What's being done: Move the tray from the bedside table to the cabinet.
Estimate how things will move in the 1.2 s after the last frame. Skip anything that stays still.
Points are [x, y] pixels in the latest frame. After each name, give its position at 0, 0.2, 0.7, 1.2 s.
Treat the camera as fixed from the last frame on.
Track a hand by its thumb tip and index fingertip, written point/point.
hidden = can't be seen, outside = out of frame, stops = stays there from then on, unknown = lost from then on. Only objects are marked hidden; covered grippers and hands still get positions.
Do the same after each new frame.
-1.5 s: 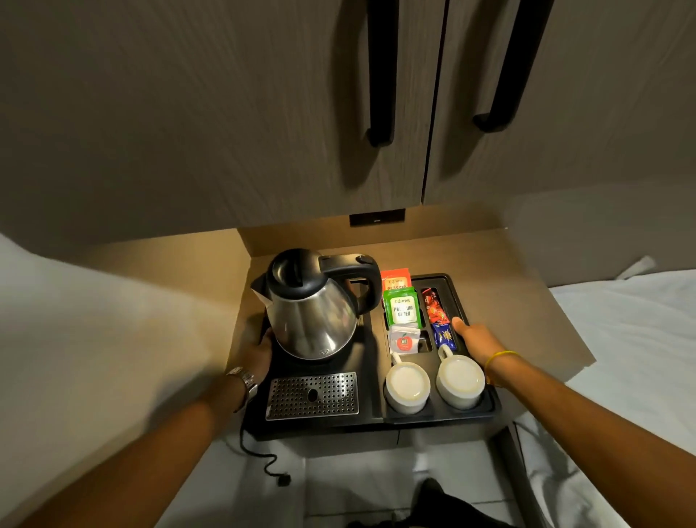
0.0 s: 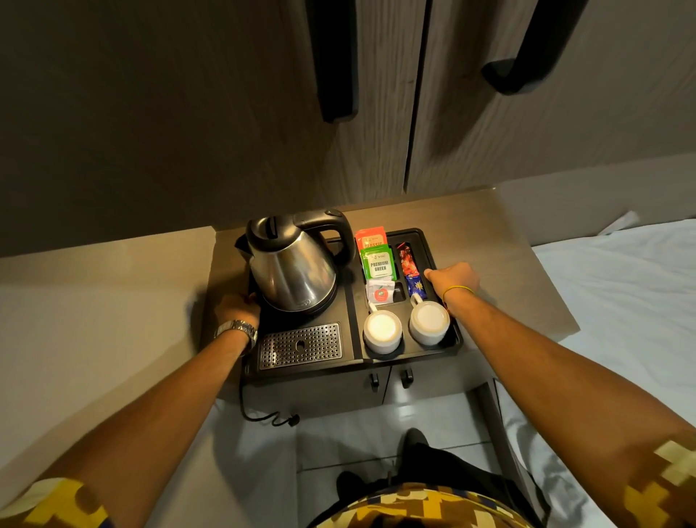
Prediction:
left hand: [255, 296]/[251, 307] [255, 298]/[250, 307] [255, 303]/[247, 305] [263, 318]/[250, 322]
right hand: [425, 270]/[439, 279] [424, 270]/[438, 279] [426, 273]/[440, 280] [442, 289]/[434, 286]

